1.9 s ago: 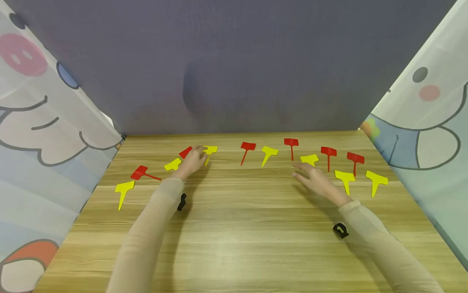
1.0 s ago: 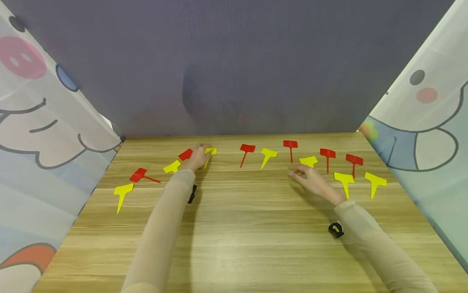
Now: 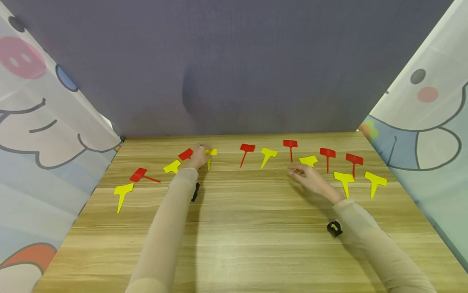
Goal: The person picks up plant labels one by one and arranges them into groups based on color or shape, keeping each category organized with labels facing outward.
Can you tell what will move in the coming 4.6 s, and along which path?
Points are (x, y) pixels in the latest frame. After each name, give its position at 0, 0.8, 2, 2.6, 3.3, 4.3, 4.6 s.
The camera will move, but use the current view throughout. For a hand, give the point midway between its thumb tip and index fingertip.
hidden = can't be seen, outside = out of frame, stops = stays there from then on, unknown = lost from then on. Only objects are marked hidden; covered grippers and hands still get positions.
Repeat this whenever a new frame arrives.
yellow T-shaped plant label: (211, 155) (211, 165) (222, 177) stops
left hand: (211, 153) (212, 161) (223, 171) (224, 173) (226, 173) (224, 186) (224, 186)
right hand: (291, 171) (286, 168) (278, 158) (275, 156) (274, 152) (269, 153) (268, 153)

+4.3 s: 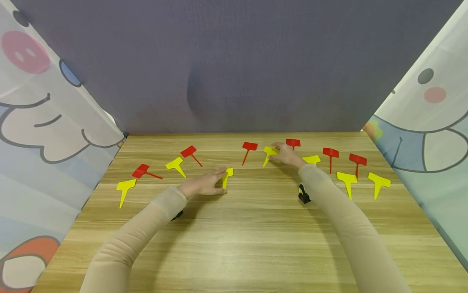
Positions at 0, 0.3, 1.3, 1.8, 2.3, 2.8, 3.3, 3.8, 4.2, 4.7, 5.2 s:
yellow T-shaped plant label: (269, 154) (269, 154) (269, 154) (269, 154) (266, 155) (265, 153) (264, 153) (266, 154) (265, 156) (258, 165) (252, 173)
right hand: (271, 151) (270, 152) (269, 154) (269, 154) (268, 155) (265, 153) (266, 153) (269, 152) (269, 152) (263, 160) (256, 168)

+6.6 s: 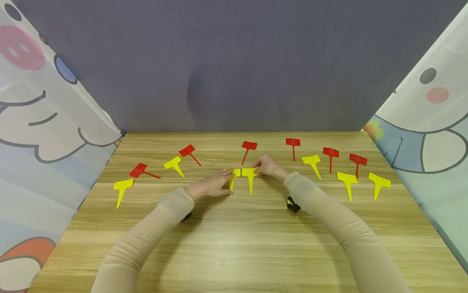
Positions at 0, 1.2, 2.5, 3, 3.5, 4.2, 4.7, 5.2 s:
right hand: (252, 172) (263, 166) (305, 158) (310, 158) stops

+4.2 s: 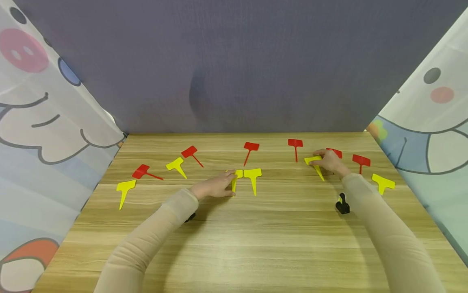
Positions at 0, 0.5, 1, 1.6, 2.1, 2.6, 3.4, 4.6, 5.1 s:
yellow T-shaped plant label: (315, 164) (315, 164) (315, 163) (315, 164) (314, 164) (306, 164) (291, 167) (276, 173) (274, 173)
right hand: (315, 159) (314, 159) (314, 159) (314, 161) (316, 160) (310, 159) (295, 160) (278, 167) (276, 168)

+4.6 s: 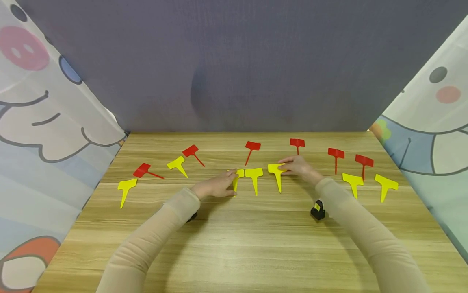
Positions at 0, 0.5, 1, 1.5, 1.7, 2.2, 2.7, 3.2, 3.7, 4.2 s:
right hand: (280, 167) (278, 168) (277, 169) (277, 170) (277, 171) (278, 171) (285, 168) (298, 169) (313, 170) (330, 169)

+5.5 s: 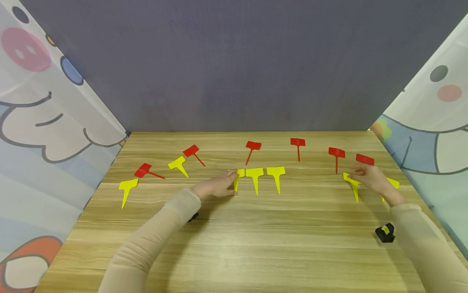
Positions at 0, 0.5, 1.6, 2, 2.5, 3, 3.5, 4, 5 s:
yellow T-shaped plant label: (354, 183) (354, 183) (353, 182) (354, 182) (354, 182) (352, 180) (338, 177) (324, 175) (304, 173)
right hand: (355, 173) (356, 175) (354, 181) (355, 181) (354, 180) (352, 175) (338, 170) (325, 168) (306, 167)

